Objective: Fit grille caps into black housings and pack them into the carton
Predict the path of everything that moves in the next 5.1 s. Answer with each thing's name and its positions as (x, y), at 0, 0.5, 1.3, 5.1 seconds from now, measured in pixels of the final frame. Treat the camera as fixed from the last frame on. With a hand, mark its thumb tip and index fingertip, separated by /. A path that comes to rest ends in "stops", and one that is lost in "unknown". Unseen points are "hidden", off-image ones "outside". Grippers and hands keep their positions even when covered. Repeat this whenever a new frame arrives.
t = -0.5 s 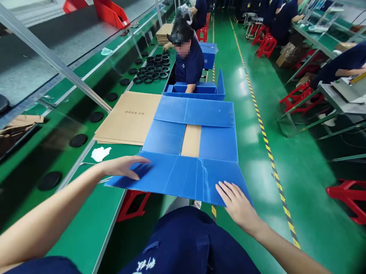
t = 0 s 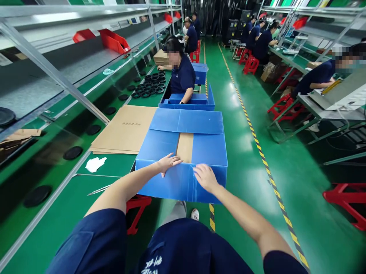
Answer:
blue corrugated plastic box: (183, 148) (180, 147) (175, 137) (130, 157)
left hand: (173, 179)/(182, 162) (169, 159)/(165, 159) (130, 151)/(127, 146) unknown
right hand: (195, 175)/(193, 171) (189, 150)/(190, 150) (242, 135)/(236, 133) (67, 175)/(81, 160)

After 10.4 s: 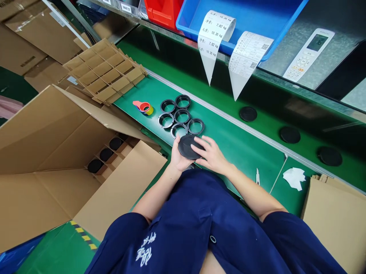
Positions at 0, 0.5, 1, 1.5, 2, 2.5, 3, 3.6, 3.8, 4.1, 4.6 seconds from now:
black round grille cap: (191, 147) (192, 126) (198, 128) (204, 128) stops
black round grille cap: (248, 113) (248, 113) (248, 113) (248, 113) (210, 123) (198, 137) (198, 144) (193, 143) (190, 141) (185, 145) (178, 133)
left hand: (181, 137)/(194, 139) (179, 138)/(186, 139) (180, 148)/(183, 147) (186, 142)/(189, 140) (200, 126)/(200, 122) (186, 123)/(198, 120) (178, 131)/(200, 128) (171, 130)/(194, 128) (170, 128)/(191, 126) (172, 132)/(188, 135) (165, 133)/(169, 136)
right hand: (197, 159)/(192, 146) (188, 139)/(190, 120) (193, 133)/(196, 121) (212, 113)/(216, 110) (216, 119)/(220, 127) (219, 131)/(213, 133) (207, 140)/(199, 139) (208, 137)/(196, 135) (205, 135)/(194, 130) (185, 155)/(182, 140) (174, 140)/(175, 122)

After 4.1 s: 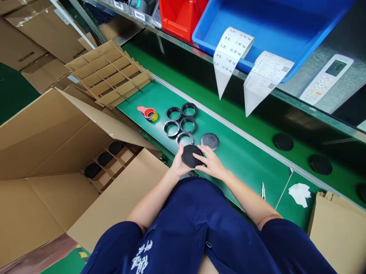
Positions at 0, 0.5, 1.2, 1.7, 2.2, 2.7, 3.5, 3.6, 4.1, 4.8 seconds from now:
black round grille cap: (192, 156) (183, 140) (183, 142) (185, 144) (195, 152) (208, 161) stops
black round grille cap: (284, 142) (284, 142) (284, 142) (284, 142) (251, 135) (217, 129) (188, 150) (188, 151) (188, 147) (187, 128)
left hand: (182, 144)/(197, 146) (171, 141)/(175, 144) (171, 143)/(176, 145) (173, 154)/(176, 155) (195, 150)/(190, 143) (205, 135)/(202, 128) (174, 138)/(191, 136) (174, 139)/(192, 137) (174, 137)/(191, 140) (173, 133)/(183, 134)
right hand: (195, 169)/(192, 153) (180, 149)/(182, 131) (179, 150)/(181, 134) (174, 147)/(176, 136) unknown

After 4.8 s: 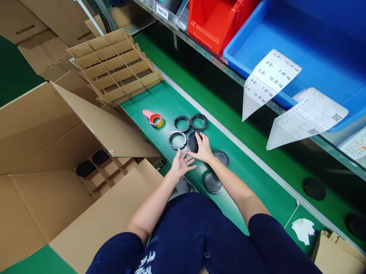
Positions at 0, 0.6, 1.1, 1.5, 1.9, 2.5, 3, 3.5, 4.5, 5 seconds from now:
black round grille cap: (194, 142) (195, 143) (201, 144) (210, 152) hidden hidden hidden (203, 153) (203, 153) (206, 155)
black round grille cap: (315, 189) (315, 189) (315, 189) (303, 176) (229, 152) (212, 178) (209, 184) (196, 168) (201, 130) (204, 132)
black ring housing: (193, 145) (193, 145) (193, 145) (193, 145) (193, 145) (193, 145) (193, 145) (193, 145) (193, 145) (208, 158)
black ring housing: (199, 122) (199, 122) (199, 122) (199, 122) (199, 122) (199, 122) (199, 122) (199, 122) (199, 122) (205, 135)
left hand: (180, 149)/(190, 151) (184, 167)/(185, 166) (203, 156)/(204, 151) (210, 158)/(207, 148) (229, 156)/(228, 149) (197, 167)/(214, 169) (190, 170)/(211, 170) (188, 161)/(200, 163) (183, 160)/(185, 161) (207, 167)/(212, 150)
right hand: (188, 154)/(194, 133) (183, 148)/(187, 135) (304, 162)/(299, 163) (305, 172)/(301, 171) (240, 163)/(234, 168) (225, 182)/(213, 172) (239, 188)/(214, 175) (198, 187)/(196, 169) (196, 128)/(201, 116) (199, 138)/(203, 123)

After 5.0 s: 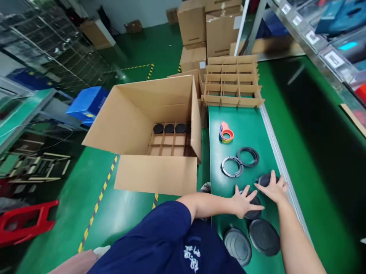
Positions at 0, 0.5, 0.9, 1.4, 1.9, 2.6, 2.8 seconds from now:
black round grille cap: (252, 205) (183, 181) (144, 140) (156, 139) stops
black round grille cap: (266, 181) (253, 205) (169, 172) (162, 137) (165, 139) stops
black ring housing: (250, 210) (188, 180) (145, 142) (155, 140) hidden hidden hidden
black ring housing: (264, 185) (246, 195) (168, 173) (162, 139) hidden hidden hidden
left hand: (242, 217)/(263, 208) (189, 193)/(182, 166) (151, 147)/(144, 134) (158, 145)/(157, 134) (161, 144)/(160, 138) (162, 137)/(160, 132) (163, 136)/(162, 132)
right hand: (255, 182)/(273, 172) (261, 198)/(254, 178) (169, 177)/(180, 157) (162, 145)/(164, 133) (163, 145)/(165, 138) stops

